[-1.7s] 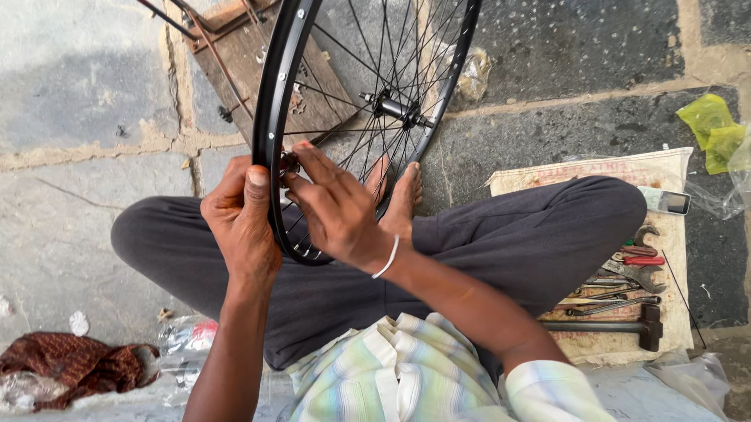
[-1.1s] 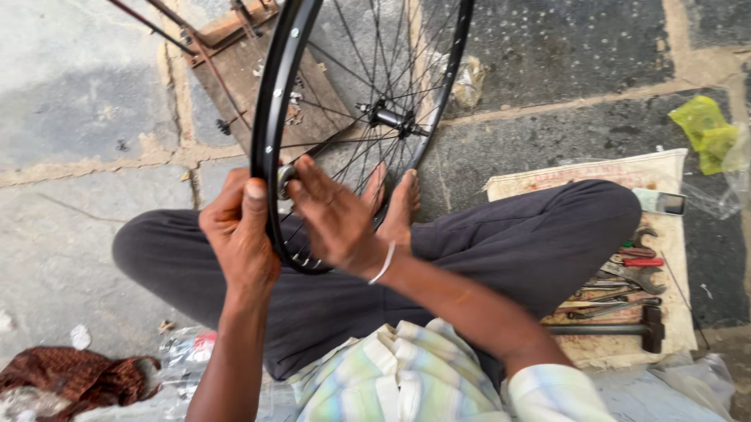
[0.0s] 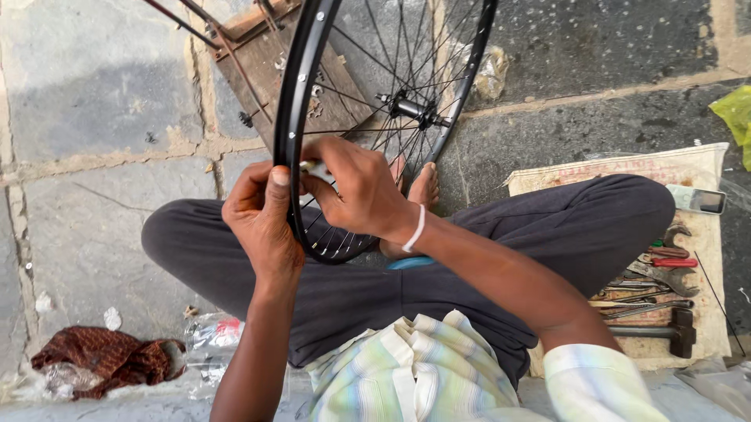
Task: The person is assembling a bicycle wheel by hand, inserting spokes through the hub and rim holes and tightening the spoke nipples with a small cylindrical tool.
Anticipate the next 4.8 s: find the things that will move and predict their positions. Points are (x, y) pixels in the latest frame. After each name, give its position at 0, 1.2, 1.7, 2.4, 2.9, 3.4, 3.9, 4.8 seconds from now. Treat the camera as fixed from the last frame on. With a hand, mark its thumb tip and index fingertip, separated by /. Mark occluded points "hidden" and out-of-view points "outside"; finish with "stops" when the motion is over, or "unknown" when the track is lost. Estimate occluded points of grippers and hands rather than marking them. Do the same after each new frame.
small round metal spoke key: (310, 168) (304, 179) (312, 176) (310, 170) (337, 163) (300, 180) (307, 176) (307, 172)
left hand: (281, 173)/(290, 167) (274, 178)/(286, 180) (281, 176)/(293, 187) (281, 178)/(288, 185) (267, 162)/(286, 188) (273, 188)/(282, 194) (273, 171)/(283, 168) (280, 178)/(292, 169)
right hand: (302, 175)/(302, 148) (305, 198)/(301, 169) (320, 203)/(311, 169) (310, 205)/(299, 172) (333, 177)/(343, 161) (303, 207)/(291, 173) (305, 183)/(311, 166) (307, 188)/(311, 174)

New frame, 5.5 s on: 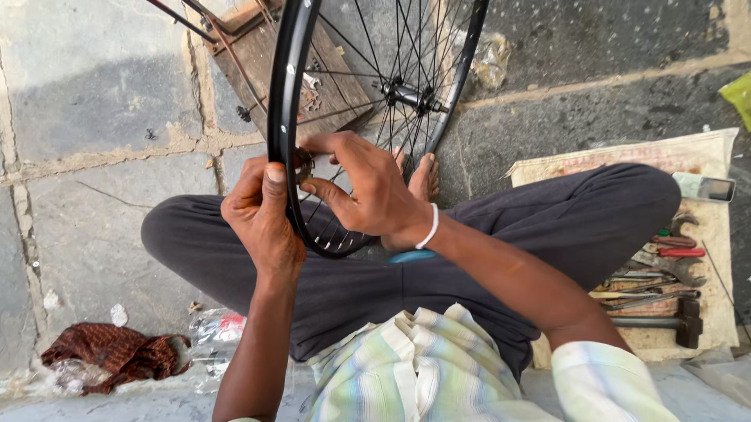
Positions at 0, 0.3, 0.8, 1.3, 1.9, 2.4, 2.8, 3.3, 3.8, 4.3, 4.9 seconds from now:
black spoked bicycle wheel: (393, 94) (396, 90) (386, 99) (375, 91) (384, 93) (390, 92) (389, 94) (391, 92) (386, 92) (384, 104) (391, 88)
small round metal spoke key: (303, 162) (309, 164) (350, 144) (278, 162) (295, 163) (303, 165) (297, 159) (303, 161) (298, 166) (323, 160) (286, 151)
left hand: (275, 169)/(290, 163) (277, 172)/(284, 169) (266, 137)/(294, 164) (252, 159)/(268, 162) (262, 165)/(269, 152) (266, 157)/(283, 156) (264, 155)/(277, 161) (272, 161)/(288, 154) (269, 166)/(292, 165) (264, 132)/(288, 158) (248, 147)/(265, 151)
right hand: (304, 185)/(308, 142) (300, 169)/(298, 148) (332, 156)/(354, 128) (302, 179)/(293, 159) (302, 158)/(286, 124) (296, 170)/(302, 160) (300, 171)/(300, 140) (298, 188)/(308, 171) (295, 184)/(304, 147) (317, 171)/(320, 157) (300, 183)/(283, 132)

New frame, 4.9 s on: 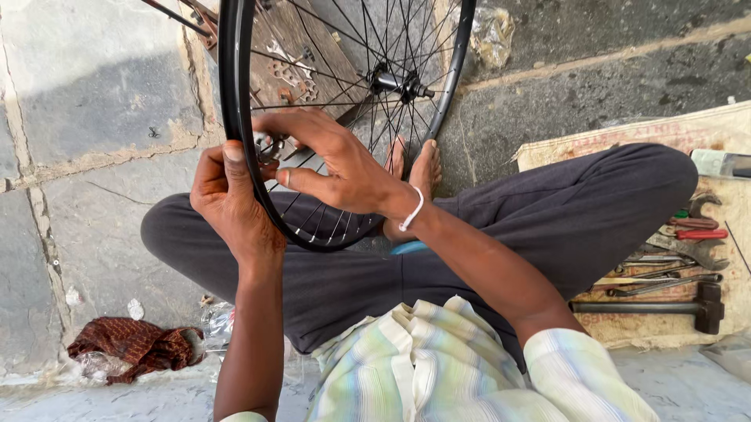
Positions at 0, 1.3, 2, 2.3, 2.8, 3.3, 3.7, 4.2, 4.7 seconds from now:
black spoked bicycle wheel: (373, 81) (364, 88) (369, 84) (371, 85) (357, 88) (351, 92) (355, 101) (363, 83) (362, 87)
small round metal spoke key: (270, 149) (267, 145) (272, 150) (283, 151) (267, 145) (281, 143) (283, 156) (274, 149) (285, 153)
left hand: (230, 146)/(250, 151) (231, 150)/(242, 142) (242, 146)/(255, 143) (237, 142)/(253, 140) (242, 144)/(264, 148) (246, 153)/(266, 148) (257, 152)/(272, 144) (242, 141)/(259, 143) (253, 147)/(266, 148)
right hand: (286, 181)/(265, 130) (271, 171)/(265, 121) (265, 162)/(278, 149) (274, 155)/(280, 133) (278, 175)/(281, 153) (271, 162)/(283, 147) (293, 166)/(277, 148) (279, 143)/(282, 143) (293, 178)/(280, 138)

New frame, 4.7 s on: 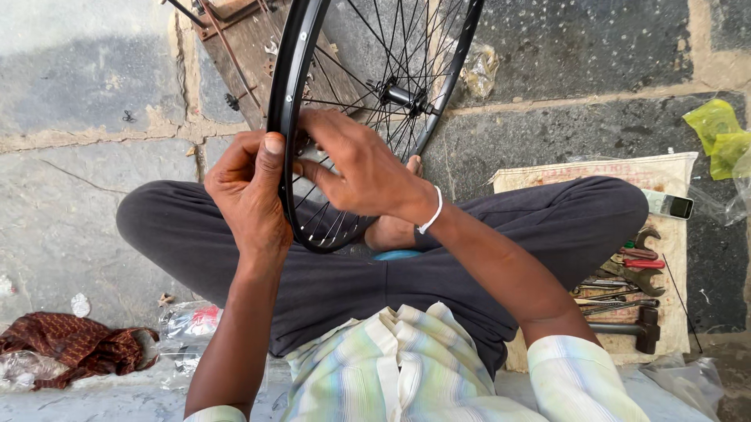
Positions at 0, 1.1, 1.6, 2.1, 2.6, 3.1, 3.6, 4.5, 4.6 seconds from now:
black spoked bicycle wheel: (387, 95) (377, 96) (380, 90) (381, 95) (360, 104) (359, 93) (358, 86) (378, 94) (377, 93)
small round metal spoke key: (302, 150) (302, 150) (302, 151) (303, 155) (319, 162) (332, 148) (345, 130) (297, 167) (295, 167)
left hand: (275, 141)/(284, 143) (272, 156)/(279, 160) (272, 149)/(280, 152) (247, 152)/(264, 150) (367, 330)/(383, 284) (379, 312)/(399, 288) (295, 125)/(311, 165) (267, 165)/(273, 173) (266, 164)/(273, 172)
right hand: (306, 176)/(300, 135) (317, 189)/(301, 141) (306, 151)/(309, 148) (306, 182)/(299, 139) (313, 165)/(317, 148) (331, 154)/(337, 135) (342, 152)/(361, 127) (299, 184)/(272, 161) (296, 190)/(288, 156)

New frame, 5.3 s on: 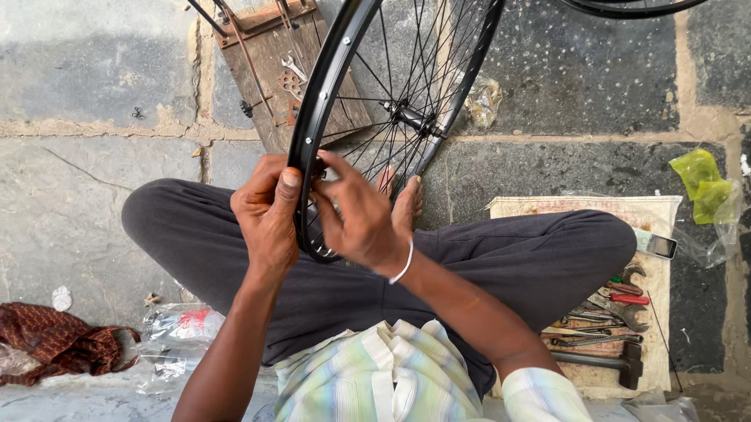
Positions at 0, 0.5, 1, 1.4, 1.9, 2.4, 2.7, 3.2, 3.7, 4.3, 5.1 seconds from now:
small round metal spoke key: (319, 170) (323, 181) (320, 173) (325, 172) (326, 182) (332, 187) (346, 151) (314, 163) (311, 171) (313, 167) (321, 170)
left hand: (295, 173)/(307, 168) (302, 175)/(309, 169) (294, 168)/(297, 168) (298, 165)/(302, 169) (309, 136)/(321, 164) (302, 169)/(315, 177) (289, 160)/(304, 169) (287, 162)/(294, 160) (283, 161)/(289, 159) (290, 167)/(300, 163) (293, 162)/(308, 158)
right hand: (313, 192)/(322, 185) (315, 194)/(323, 177) (320, 198)/(301, 164) (319, 174)/(326, 161) (315, 195)/(325, 176) (338, 206)/(338, 184) (345, 170)/(351, 142) (303, 176)/(312, 148) (309, 185)/(309, 149) (320, 182)/(334, 164) (314, 175)/(322, 159)

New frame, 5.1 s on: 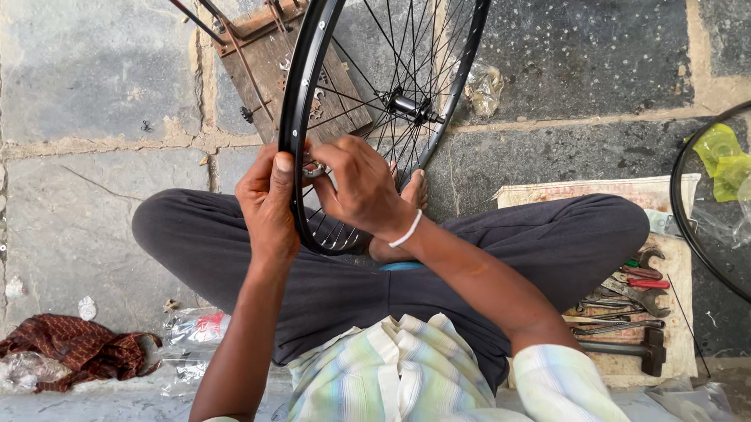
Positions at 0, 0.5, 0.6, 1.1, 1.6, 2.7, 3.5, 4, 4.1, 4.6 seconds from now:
black spoked bicycle wheel: (394, 104) (388, 106) (376, 111) (386, 105) (390, 98) (386, 101) (380, 95) (390, 101) (390, 100) (393, 93)
small round metal spoke key: (312, 168) (309, 174) (313, 163) (309, 158) (299, 170) (319, 179) (319, 168) (313, 166) (314, 174) (336, 178)
left hand: (283, 162)/(299, 157) (276, 149)/(288, 146) (262, 143)/(285, 150) (267, 171)/(270, 169) (275, 172)/(283, 173) (299, 178)/(302, 169) (292, 166)/(301, 168) (287, 171)/(290, 173) (287, 172)/(291, 169) (315, 173)/(316, 164)
right hand: (306, 173)/(311, 156) (308, 170)/(312, 157) (312, 176)/(313, 165) (306, 177)/(305, 146) (301, 176)/(307, 167) (322, 172)/(314, 165) (321, 180)/(314, 164) (306, 185)/(306, 156) (310, 170)/(306, 158) (330, 190)/(333, 173)

